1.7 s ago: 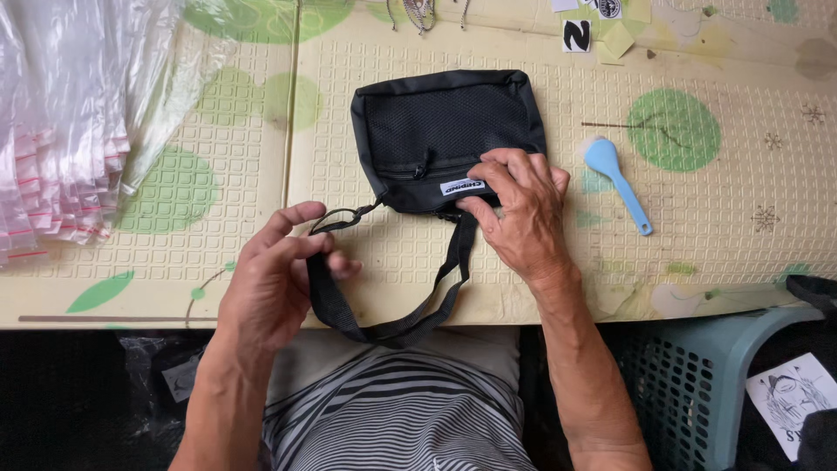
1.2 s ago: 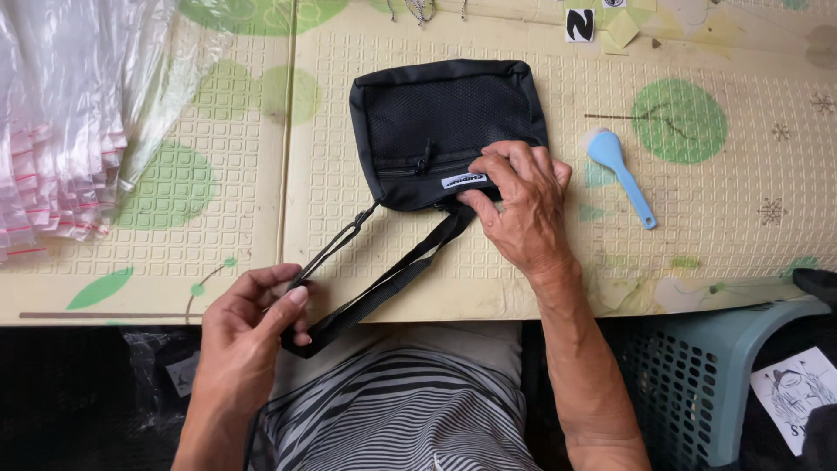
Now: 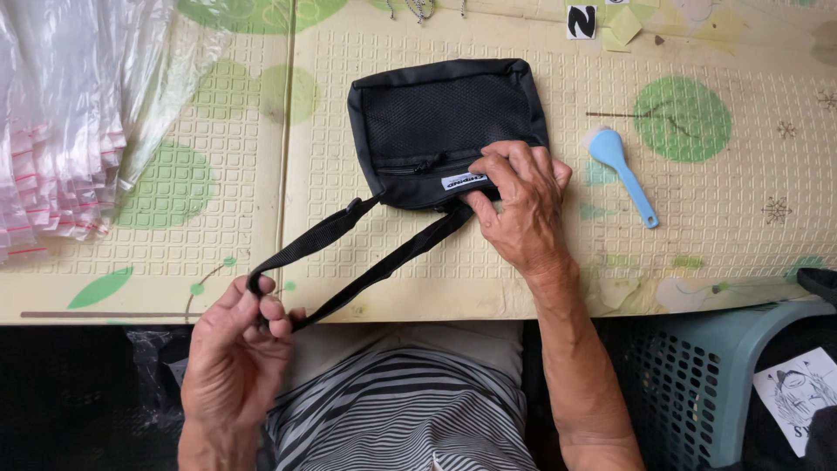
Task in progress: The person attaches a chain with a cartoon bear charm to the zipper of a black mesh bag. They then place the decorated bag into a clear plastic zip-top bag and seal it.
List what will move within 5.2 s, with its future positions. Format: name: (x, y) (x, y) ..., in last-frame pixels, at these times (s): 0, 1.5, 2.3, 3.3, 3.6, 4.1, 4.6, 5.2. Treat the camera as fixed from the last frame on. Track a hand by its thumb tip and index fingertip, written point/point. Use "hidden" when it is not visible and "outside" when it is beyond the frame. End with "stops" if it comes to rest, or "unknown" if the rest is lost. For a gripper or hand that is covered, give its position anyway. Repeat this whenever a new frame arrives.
left hand: (253, 298)/(262, 283) (256, 307)/(226, 294) (261, 324)/(246, 309) (259, 333)/(242, 318) (250, 338)/(232, 318) (235, 318)/(225, 307) (245, 329)/(237, 318) (319, 348)/(295, 351)
right hand: (470, 196)/(472, 174) (473, 195)/(471, 178) (445, 237)/(454, 216) (451, 220)/(444, 212) (449, 214)/(450, 210) (466, 208)/(464, 214) (441, 265)/(474, 217) (531, 203)/(520, 213)

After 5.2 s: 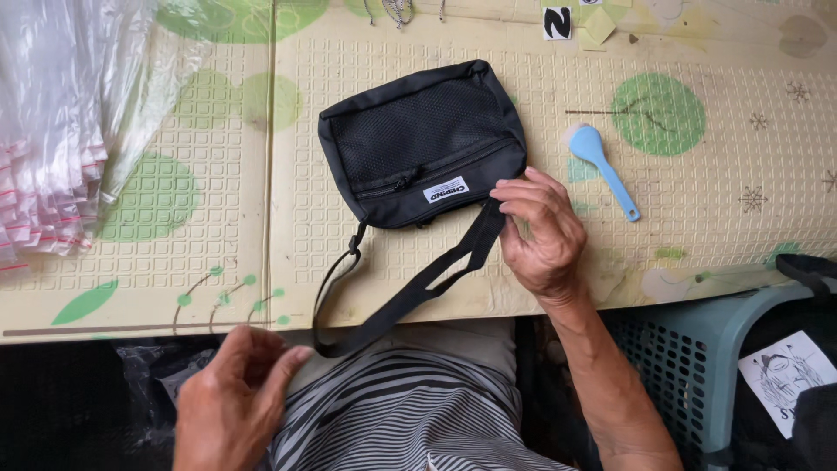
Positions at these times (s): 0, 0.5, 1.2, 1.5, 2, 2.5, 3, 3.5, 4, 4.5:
left hand: (310, 354)/(285, 357) (453, 196)/(455, 187) (460, 186)/(458, 180) (462, 188)/(462, 182) (472, 188)/(468, 151) (476, 180)/(472, 150) (457, 176)/(466, 153) (461, 184)/(470, 169) (469, 183)/(469, 148) (468, 170)/(464, 161)
right hand: (514, 202)/(504, 212) (505, 205)/(498, 212) (488, 138)/(523, 129) (476, 137)/(515, 126) (507, 173)/(512, 128) (472, 232)/(477, 207) (508, 177)/(494, 173) (474, 138)/(521, 119) (500, 153)/(515, 134) (485, 176)/(512, 134)

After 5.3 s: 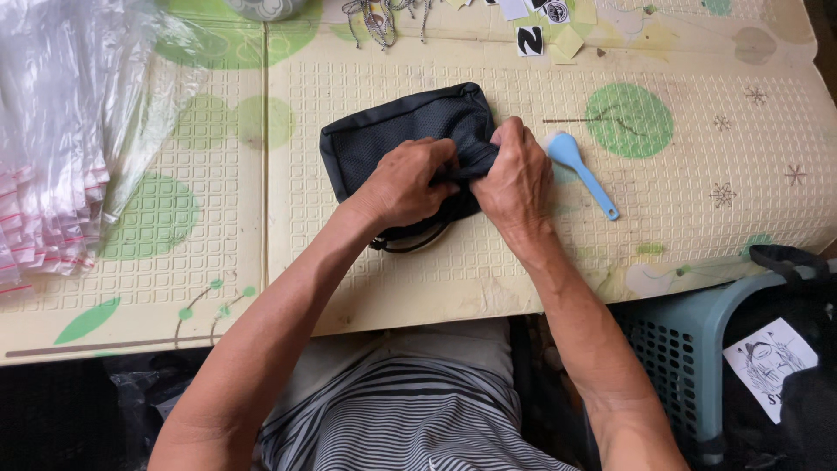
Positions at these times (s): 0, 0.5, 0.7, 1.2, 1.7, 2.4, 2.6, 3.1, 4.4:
left hand: (453, 189)/(453, 173) (458, 194)/(456, 169) (455, 192)/(457, 170) (454, 204)/(452, 181) (402, 225)/(405, 214) (395, 237)/(390, 231) (383, 236)/(381, 232) (433, 235)/(437, 215) (434, 236)/(432, 221)
right hand: (482, 157)/(498, 144) (496, 183)/(503, 151) (494, 166)/(504, 147) (488, 196)/(505, 141) (456, 213)/(451, 209) (419, 230)/(425, 234) (450, 215)/(458, 218) (450, 233)/(477, 229) (455, 178)/(489, 148)

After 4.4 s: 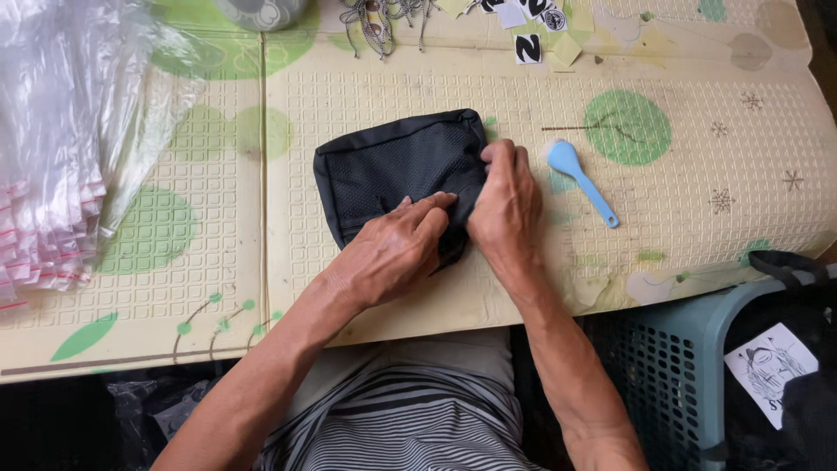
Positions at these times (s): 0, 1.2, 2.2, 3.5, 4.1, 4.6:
left hand: (434, 247)/(433, 233) (425, 258)/(433, 228) (429, 240)/(429, 229) (422, 253)/(427, 240) (403, 251)/(370, 222) (396, 243)/(375, 178)
right hand: (454, 188)/(489, 158) (499, 217)/(512, 194) (438, 241)/(446, 244) (464, 244)/(472, 226) (456, 236)/(458, 208) (415, 212)/(431, 156)

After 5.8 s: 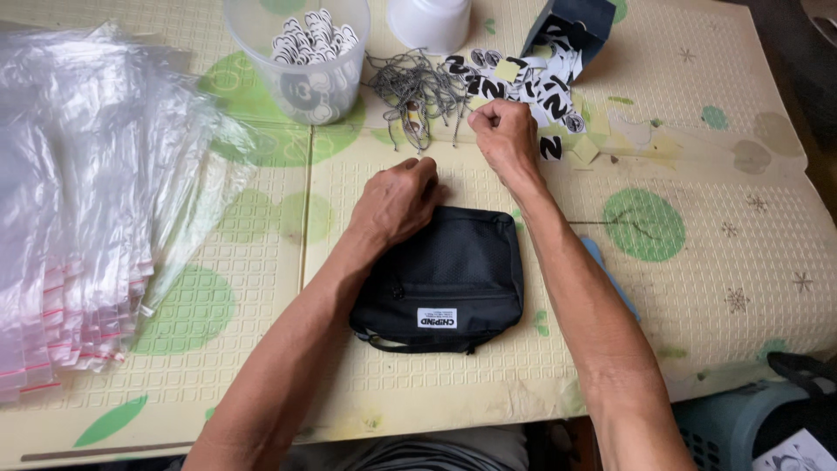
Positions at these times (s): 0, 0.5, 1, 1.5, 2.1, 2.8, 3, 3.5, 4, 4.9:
small metal ball chain: hidden hidden hidden hidden hidden hidden hidden (440, 111) (487, 109) (437, 164)
left hand: (441, 189)/(428, 186) (420, 161)/(412, 173) (415, 154)/(404, 169) (411, 144)/(399, 162) (397, 130)/(393, 146) (382, 128)/(391, 138) (377, 125)/(388, 135) (377, 127)/(388, 137) (394, 118)/(399, 122) (439, 162)/(437, 144)
right hand: (473, 117)/(471, 120) (434, 98)/(432, 93) (417, 83)/(418, 73) (466, 35)/(468, 27) (472, 65)/(497, 39) (437, 125)/(436, 132) (436, 114)/(432, 113) (434, 93)/(430, 101) (496, 72)/(491, 89) (440, 163)/(440, 164)

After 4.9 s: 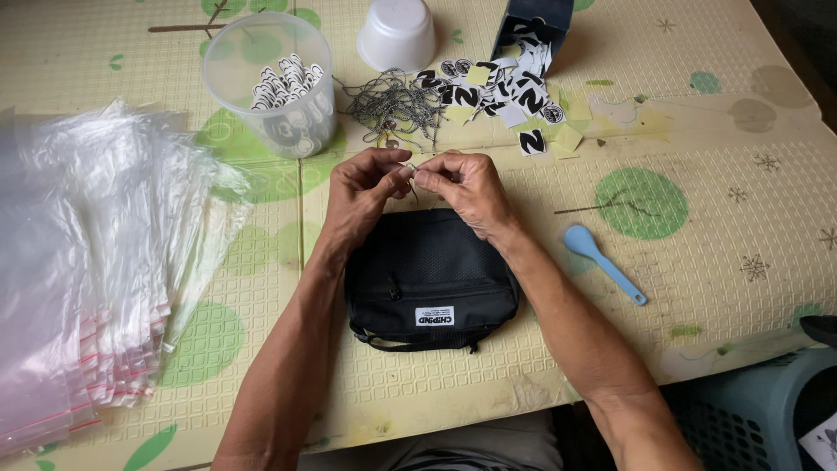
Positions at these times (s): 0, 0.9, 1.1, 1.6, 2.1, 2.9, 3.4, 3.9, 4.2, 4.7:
left hand: (412, 172)/(409, 155) (398, 154)/(400, 156) (399, 155)/(397, 146) (389, 156)/(383, 144) (383, 154)/(371, 143) (382, 155)/(368, 144) (399, 169)/(386, 149) (407, 171)/(399, 164) stops
right hand: (412, 173)/(413, 173) (405, 171)/(410, 173) (401, 184)/(408, 177) (405, 188)/(409, 181) (412, 184)/(413, 176) (413, 186)/(414, 179) (401, 194)/(411, 163) (416, 171)/(411, 175) (415, 178)/(415, 178) (416, 181)/(413, 182)

